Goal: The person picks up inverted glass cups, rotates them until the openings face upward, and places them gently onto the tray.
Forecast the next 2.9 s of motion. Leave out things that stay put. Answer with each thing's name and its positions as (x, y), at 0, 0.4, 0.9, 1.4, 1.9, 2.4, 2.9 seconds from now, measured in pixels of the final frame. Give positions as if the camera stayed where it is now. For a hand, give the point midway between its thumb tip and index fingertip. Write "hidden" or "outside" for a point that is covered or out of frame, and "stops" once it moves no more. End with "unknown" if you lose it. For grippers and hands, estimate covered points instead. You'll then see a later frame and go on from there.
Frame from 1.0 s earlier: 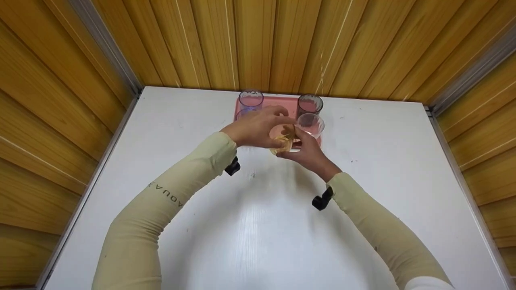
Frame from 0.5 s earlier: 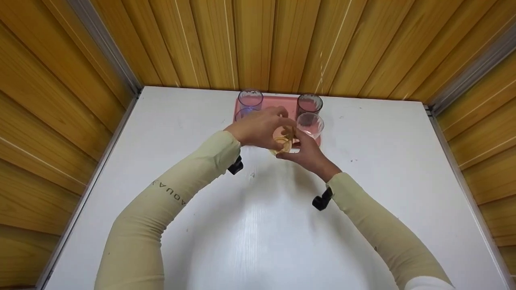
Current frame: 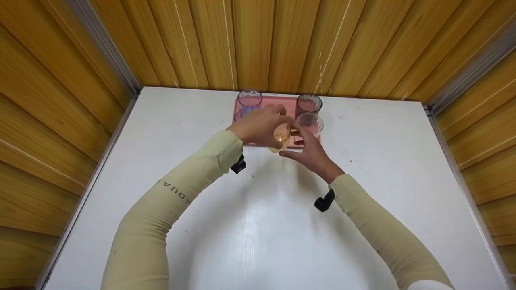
left hand: (293, 141) (295, 138) (295, 136) (294, 133) stops
right hand: (287, 139) (292, 139) (299, 135) (302, 134) stops

